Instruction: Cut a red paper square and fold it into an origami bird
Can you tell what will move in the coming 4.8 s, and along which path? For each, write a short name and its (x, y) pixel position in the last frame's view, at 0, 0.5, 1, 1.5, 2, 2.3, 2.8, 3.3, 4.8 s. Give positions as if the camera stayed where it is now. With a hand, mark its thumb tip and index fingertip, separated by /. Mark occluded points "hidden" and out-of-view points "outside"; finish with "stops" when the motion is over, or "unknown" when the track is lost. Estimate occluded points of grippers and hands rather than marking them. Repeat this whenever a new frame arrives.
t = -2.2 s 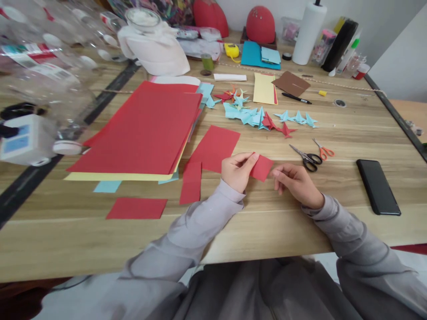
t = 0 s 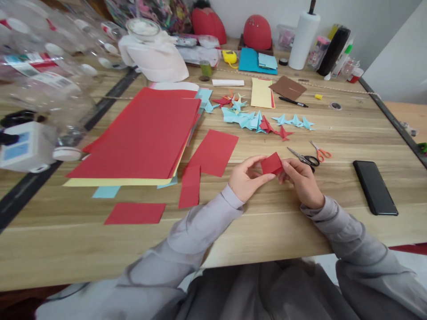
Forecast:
small folded red paper: (272, 164) (278, 171) (278, 188) (264, 160) (267, 158) (267, 157) (265, 156) (267, 158) (268, 161)
left hand: (276, 175)/(267, 157) (275, 178)/(266, 184) (277, 179)/(273, 179) (263, 161)/(254, 163) (267, 165)/(257, 167) (265, 162)/(253, 159) (268, 167)/(267, 166) (272, 168)/(257, 167) (272, 174)/(259, 165)
right hand: (283, 163)/(277, 170) (289, 158)/(289, 161) (277, 169)/(277, 168) (270, 182)/(263, 173) (275, 169)/(274, 174) (276, 166)/(278, 167) (274, 170)/(278, 170) stops

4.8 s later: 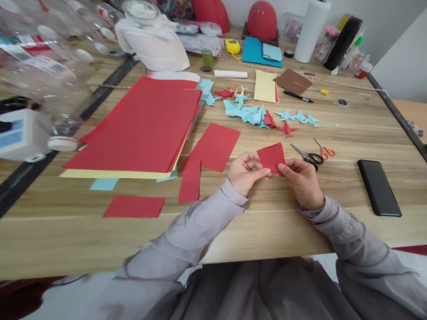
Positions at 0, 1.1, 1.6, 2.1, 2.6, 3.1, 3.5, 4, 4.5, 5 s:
small folded red paper: (272, 157) (271, 162) (269, 158) (263, 153) (266, 158) (271, 170) (270, 167) (270, 166) (269, 167) (267, 159)
left hand: (276, 171)/(262, 162) (277, 169)/(268, 183) (276, 165)/(267, 177) (273, 161)/(266, 173) (270, 173)/(274, 172) (269, 175)/(271, 176) (266, 172)/(269, 173) (263, 169)/(264, 171) (263, 170)/(266, 174) (253, 162)/(258, 167)
right hand: (278, 165)/(278, 169) (273, 173)/(272, 178) (274, 170)/(283, 179) (280, 163)/(286, 176) (278, 164)/(287, 177) (276, 174)/(272, 177) (279, 171)/(276, 176) (282, 170)/(277, 174) (281, 171)/(277, 175) (293, 160)/(289, 164)

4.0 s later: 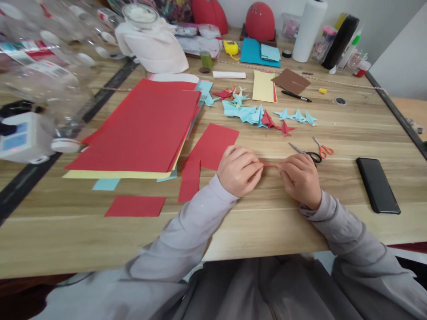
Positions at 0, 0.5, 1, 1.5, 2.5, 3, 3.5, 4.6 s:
small folded red paper: (268, 164) (267, 166) (265, 158) (270, 165) (261, 164) (260, 162) (277, 147) (265, 158)
left hand: (261, 168)/(263, 170) (261, 169)/(264, 172) (251, 161)/(256, 166) (267, 173)/(269, 173) (267, 173)/(266, 176) (262, 171)/(262, 172) (252, 161)/(253, 164) (264, 159)/(257, 158)
right hand: (280, 168)/(276, 173) (279, 170)/(275, 173) (291, 159)/(287, 162) (275, 172)/(269, 175) (277, 176)/(266, 178) (275, 173)/(270, 169) (293, 161)/(288, 162) (278, 174)/(267, 172)

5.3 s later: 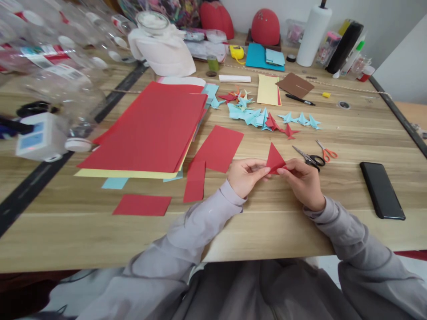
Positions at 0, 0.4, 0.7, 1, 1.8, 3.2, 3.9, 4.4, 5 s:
left hand: (277, 169)/(270, 166) (281, 173)/(276, 167) (281, 171)/(274, 168) (280, 170)/(275, 174) (278, 169)/(272, 180) (278, 178)/(271, 187) (275, 174)/(267, 182) (276, 181)/(275, 183) (276, 179)/(273, 179)
right hand: (278, 171)/(280, 174) (278, 169)/(284, 171) (277, 169)/(280, 169) (277, 170)/(280, 170) (277, 168)/(282, 170) (273, 178)/(273, 182) (279, 173)/(285, 178) (274, 179)/(274, 182) (275, 181)/(280, 181)

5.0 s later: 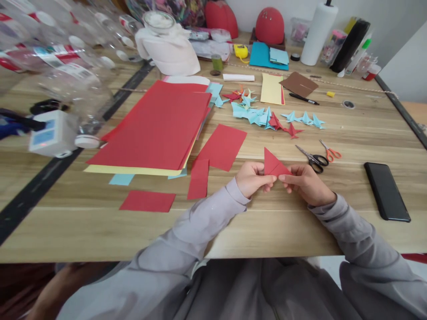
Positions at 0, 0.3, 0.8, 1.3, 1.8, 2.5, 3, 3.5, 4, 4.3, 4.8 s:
small folded red paper: (274, 164) (270, 163) (268, 160) (274, 164) (277, 162) (282, 160) (280, 175) (281, 187) (270, 190) (264, 181) (264, 177)
left hand: (279, 178)/(276, 178) (277, 176)/(271, 177) (274, 174)/(269, 175) (278, 177)/(271, 179) (275, 177)/(267, 179) (270, 172)/(275, 168) (275, 169)/(273, 175) (276, 178)/(275, 185) (275, 178)/(274, 186) (266, 165)/(263, 175) (265, 163)/(263, 170)
right hand: (278, 180)/(282, 180) (283, 174)/(292, 176) (286, 166)/(289, 171) (279, 176)/(284, 179) (281, 174)/(289, 177) (285, 167)/(292, 173) (283, 168)/(285, 163) (278, 176)/(277, 171) (277, 182)/(275, 186) (286, 174)/(288, 177) (283, 168)/(286, 175)

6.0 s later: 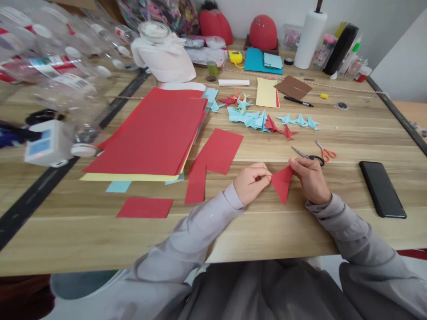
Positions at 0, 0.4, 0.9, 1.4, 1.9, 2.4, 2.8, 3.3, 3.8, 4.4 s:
small folded red paper: (282, 182) (289, 176) (280, 166) (280, 175) (285, 172) (285, 181) (275, 183) (271, 184) (269, 183) (265, 177)
left hand: (272, 177)/(273, 186) (264, 174)/(270, 182) (273, 172)/(273, 180) (275, 178)/(271, 190) (274, 177)/(273, 189) (274, 182)/(274, 195) (268, 180)/(262, 194) (271, 171)/(270, 179) (272, 171)/(269, 175) (270, 166)/(266, 167)
right hand: (288, 160)/(291, 174) (296, 154)/(298, 169) (287, 158)/(281, 173) (274, 175)/(272, 179) (273, 177)/(276, 180) (283, 165)/(289, 172) (289, 159)/(291, 161) (274, 176)/(276, 177) (272, 181)/(277, 186) (273, 174)/(277, 181)

